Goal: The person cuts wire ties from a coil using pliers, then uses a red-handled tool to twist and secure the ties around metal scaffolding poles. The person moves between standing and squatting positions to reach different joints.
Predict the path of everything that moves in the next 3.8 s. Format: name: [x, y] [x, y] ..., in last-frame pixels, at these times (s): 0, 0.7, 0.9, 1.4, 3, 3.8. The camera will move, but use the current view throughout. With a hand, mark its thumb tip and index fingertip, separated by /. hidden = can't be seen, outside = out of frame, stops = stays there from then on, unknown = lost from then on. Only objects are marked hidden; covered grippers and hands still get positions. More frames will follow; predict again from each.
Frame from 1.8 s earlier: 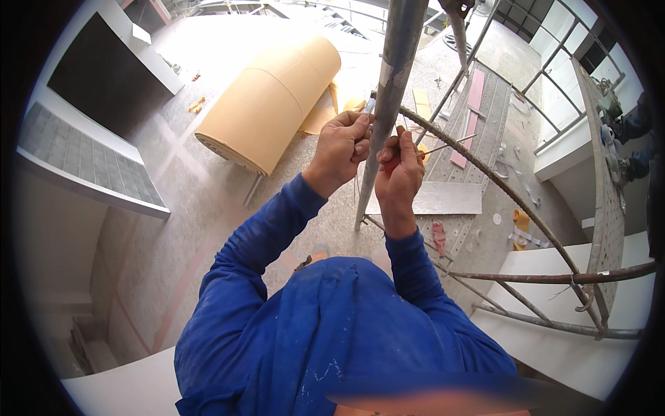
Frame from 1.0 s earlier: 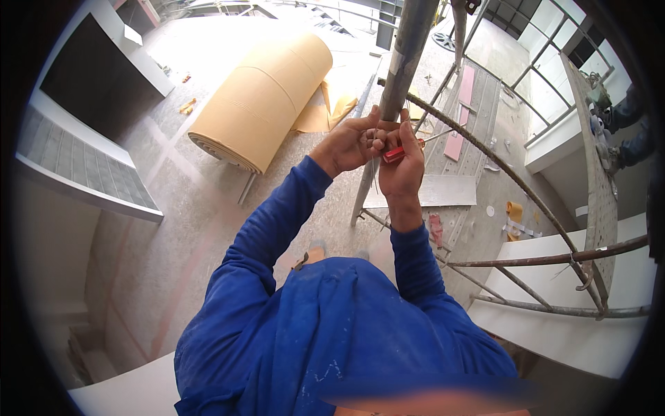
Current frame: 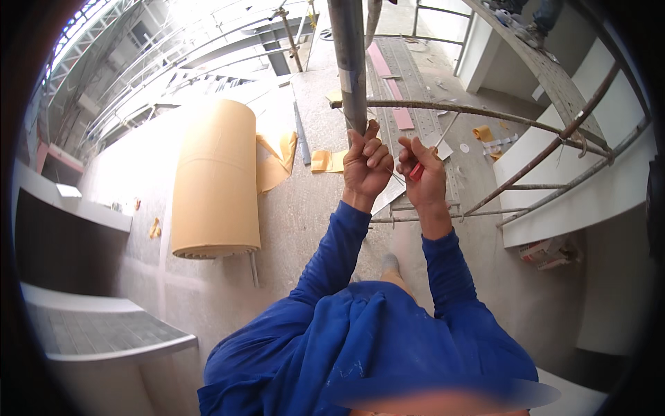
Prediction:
red-handled screwdriver: [433, 153] [405, 252] [394, 264] [394, 277] [404, 126] [399, 113]
thin metal wire tie: [376, 156] [387, 160] [383, 148] [379, 137] [370, 135] [363, 131]
left hand: [346, 130]/[372, 121] [341, 121]/[365, 118] [338, 114]/[362, 112] [349, 114]/[361, 110] [344, 132]/[369, 128] [360, 136]/[378, 133]
right hand: [417, 140]/[402, 140] [395, 254]/[393, 262] [389, 266]/[389, 274] [391, 280]/[392, 286] [409, 129]/[408, 126] [408, 115]/[414, 112]

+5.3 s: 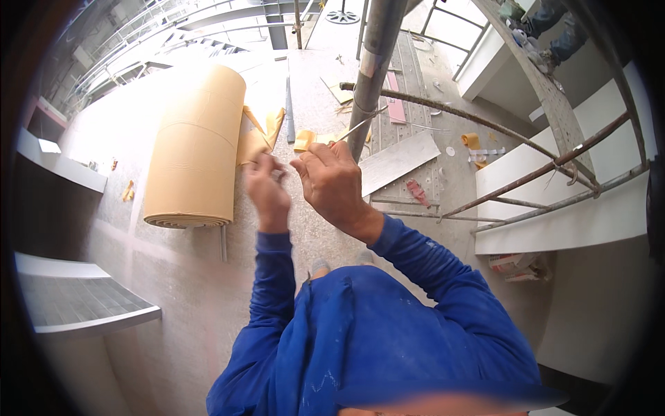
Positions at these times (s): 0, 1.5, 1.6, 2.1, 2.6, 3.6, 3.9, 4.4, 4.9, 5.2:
red-handled screwdriver: [337, 140] [402, 111] [406, 110] [413, 116] [417, 116] [389, 64] [361, 85] [325, 115] [353, 124] [335, 133]
left hand: [275, 152]/[276, 144] [367, 134]/[370, 137] [365, 134]/[369, 137] [364, 135]/[368, 141] [371, 138]/[375, 144] [379, 140]/[386, 147] [378, 137]/[384, 143] [373, 136]/[386, 142] [383, 138]/[392, 140] [382, 134]/[393, 139]
right hand: [297, 166]/[309, 161] [432, 113]/[427, 112] [438, 114]/[433, 112] [449, 117]/[444, 116] [452, 112]/[446, 115] [386, 65]/[394, 53] [302, 115]/[300, 105] [280, 136]/[282, 129] [312, 163]/[307, 154] [297, 166]/[302, 162]

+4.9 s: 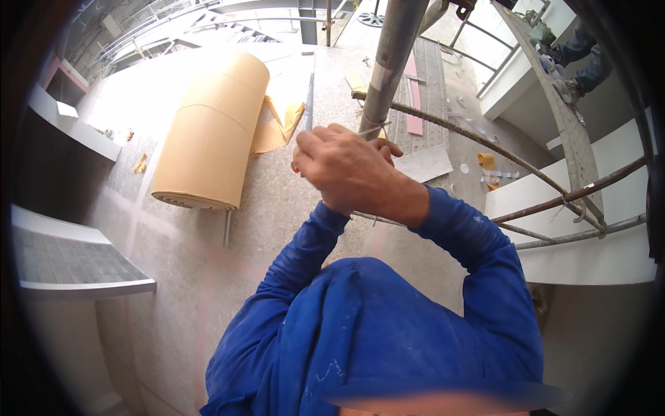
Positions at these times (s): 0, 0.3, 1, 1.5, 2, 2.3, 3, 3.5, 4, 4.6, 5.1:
red-handled screwdriver: [359, 134] [343, 140] [293, 96] [283, 101] [271, 104] [349, 123] [304, 125] [420, 144] [403, 137] [401, 133] [407, 133]
left hand: [390, 151]/[399, 153] [389, 146]/[400, 153] [391, 161]/[392, 152] [385, 157]/[391, 157] [388, 155]/[392, 151] [381, 151]/[388, 149] [378, 149]/[385, 148] [379, 143]/[383, 153] stops
right hand: [313, 167]/[309, 158] [301, 167]/[306, 164] [291, 127]/[297, 123] [285, 127]/[286, 123] [279, 157]/[282, 151] [297, 147]/[295, 139] [249, 185]/[251, 171] [454, 152]/[449, 150] [428, 140]/[423, 139] [424, 134]/[417, 132] [436, 135]/[431, 134]

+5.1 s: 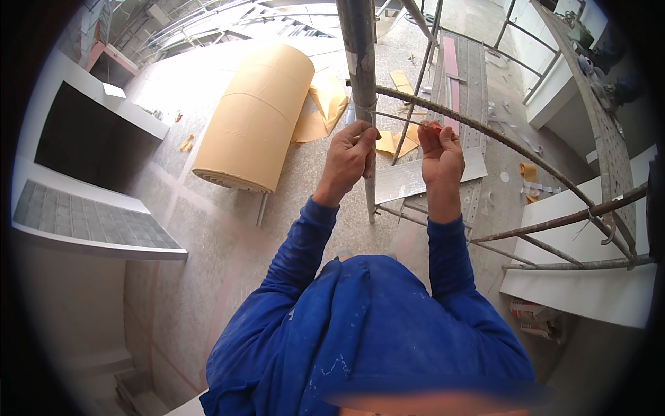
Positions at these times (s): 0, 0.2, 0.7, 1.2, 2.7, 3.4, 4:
red-handled screwdriver: [418, 124] [423, 128] [421, 91] hidden [323, 136] [289, 159] [299, 83]
left hand: [375, 129]/[380, 140] [373, 130]/[377, 140] [375, 129]/[378, 140] [373, 137]/[378, 134] [360, 152]/[359, 132] [285, 192]/[287, 190] [282, 119]/[284, 120]
right hand: [448, 127]/[443, 126] [456, 136]/[454, 135] [430, 80]/[442, 75] [300, 92]/[301, 77] [302, 135]/[323, 125] [281, 163]/[287, 156] [293, 86]/[298, 83]

